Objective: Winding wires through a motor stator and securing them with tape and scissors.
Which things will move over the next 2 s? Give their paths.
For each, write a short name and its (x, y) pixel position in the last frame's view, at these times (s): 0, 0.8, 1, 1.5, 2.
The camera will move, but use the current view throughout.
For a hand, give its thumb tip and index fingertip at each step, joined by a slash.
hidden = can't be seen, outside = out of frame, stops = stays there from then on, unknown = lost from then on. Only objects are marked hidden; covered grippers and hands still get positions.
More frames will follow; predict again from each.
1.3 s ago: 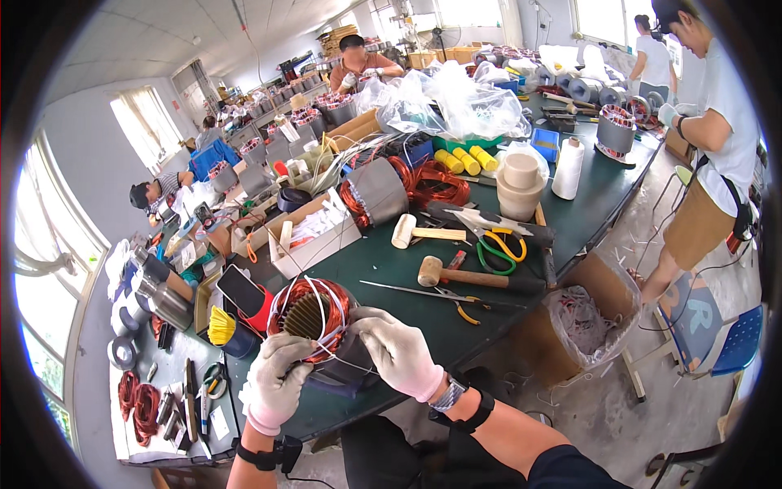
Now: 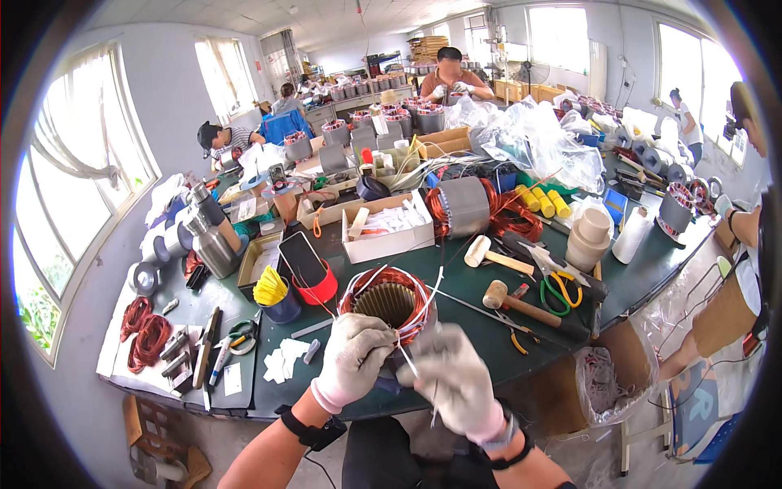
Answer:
thin white binding cord: (408, 361) (402, 372) (400, 378) (419, 372) (403, 381)
left hand: (387, 348)/(392, 339) (406, 357)/(397, 334) (409, 342)/(396, 336) (402, 356)/(393, 330) (394, 357)/(389, 331)
right hand: (416, 379)/(409, 367) (403, 386)/(401, 399) (387, 397)/(388, 405) (393, 406)/(396, 400) (423, 371)/(421, 361)

